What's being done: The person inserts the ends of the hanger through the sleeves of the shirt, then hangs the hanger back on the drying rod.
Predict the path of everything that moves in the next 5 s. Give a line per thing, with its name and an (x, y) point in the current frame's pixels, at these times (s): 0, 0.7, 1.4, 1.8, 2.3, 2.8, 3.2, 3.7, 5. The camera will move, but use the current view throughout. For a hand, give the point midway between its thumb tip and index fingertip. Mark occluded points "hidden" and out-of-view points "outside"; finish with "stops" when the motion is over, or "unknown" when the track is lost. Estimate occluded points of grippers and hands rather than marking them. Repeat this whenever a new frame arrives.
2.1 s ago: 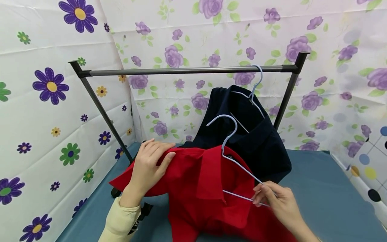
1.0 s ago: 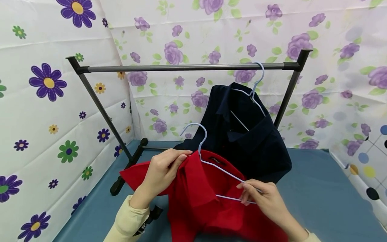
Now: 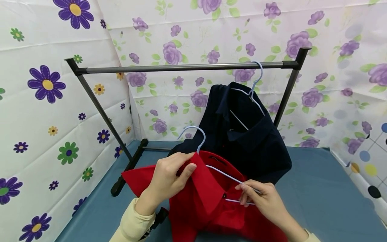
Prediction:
red collared shirt: (204, 206) (205, 208) (208, 212) (209, 212) (214, 212) (214, 213) (214, 212) (214, 211) (218, 206)
light blue wire hanger: (199, 154) (197, 157) (199, 168) (200, 169) (203, 171) (203, 172) (200, 169) (197, 167) (188, 159)
left hand: (195, 160) (197, 165) (197, 172) (198, 172) (201, 174) (201, 175) (198, 172) (196, 170) (189, 163)
right hand: (237, 186) (235, 189) (236, 190) (245, 185) (240, 182) (239, 184) (242, 183) (243, 185) (254, 179)

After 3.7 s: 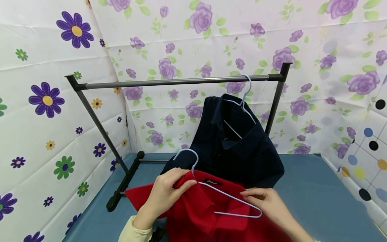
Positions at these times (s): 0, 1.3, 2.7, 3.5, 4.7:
red collared shirt: (212, 218) (215, 213) stops
light blue wire hanger: (193, 175) (184, 167) (186, 175) (181, 178) (188, 172)
left hand: (192, 178) (185, 171) (185, 180) (182, 182) (187, 177)
right hand: (239, 192) (249, 185) (259, 181) (260, 174) (253, 183)

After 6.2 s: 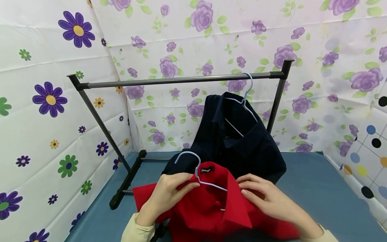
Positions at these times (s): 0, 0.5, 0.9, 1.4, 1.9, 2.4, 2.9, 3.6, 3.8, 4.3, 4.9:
red collared shirt: (215, 215) (215, 215) (215, 213) (215, 214) (216, 212) (215, 207) (214, 207) (213, 207) (213, 207) (216, 208) (216, 210)
light blue wire hanger: (197, 175) (196, 175) (202, 174) (210, 176) (217, 172) (228, 166) (233, 165) (235, 165) (234, 167) (227, 165) (223, 160)
left hand: (196, 182) (196, 182) (200, 181) (206, 182) (200, 179) (184, 171) (178, 171) (176, 174) (178, 175) (173, 172) (169, 170)
right hand: (236, 188) (238, 184) (233, 183) (229, 188) (238, 183) (250, 179) (254, 180) (255, 180) (255, 180) (261, 178) (266, 182)

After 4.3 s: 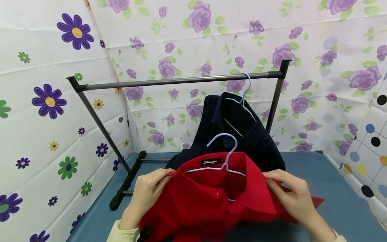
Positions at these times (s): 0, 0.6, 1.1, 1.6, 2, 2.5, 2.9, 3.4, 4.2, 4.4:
red collared shirt: (215, 208) (215, 210) (216, 211) (216, 218) (215, 218) (213, 210) (209, 190) (206, 181) (198, 176) (195, 171)
light blue wire hanger: (226, 165) (222, 161) (224, 161) (228, 172) (231, 175) (233, 162) (239, 135) (239, 122) (239, 117) (241, 114)
left hand: (172, 173) (169, 171) (170, 170) (174, 177) (175, 178) (164, 165) (165, 165) (184, 183) (164, 183) (141, 171)
right hand: (260, 177) (264, 182) (276, 184) (264, 188) (261, 193) (265, 185) (266, 170) (262, 164) (258, 165) (256, 164)

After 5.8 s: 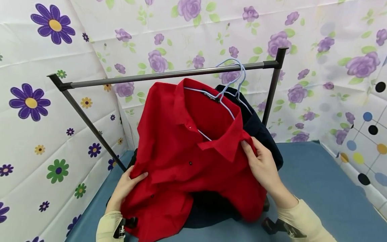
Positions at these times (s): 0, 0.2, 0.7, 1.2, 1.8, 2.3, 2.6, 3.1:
red collared shirt: (190, 160) (192, 158) (193, 158) (197, 160) (202, 159) (199, 159) (199, 157) hidden
light blue wire hanger: (221, 95) (220, 92) (218, 92) (218, 96) (230, 93) (224, 96) stops
left hand: (144, 167) (144, 170) (144, 174) (144, 174) (145, 167) (130, 143) (136, 137) unknown
right hand: (237, 143) (236, 139) (234, 135) (235, 135) (246, 132) (244, 135) (242, 136) unknown

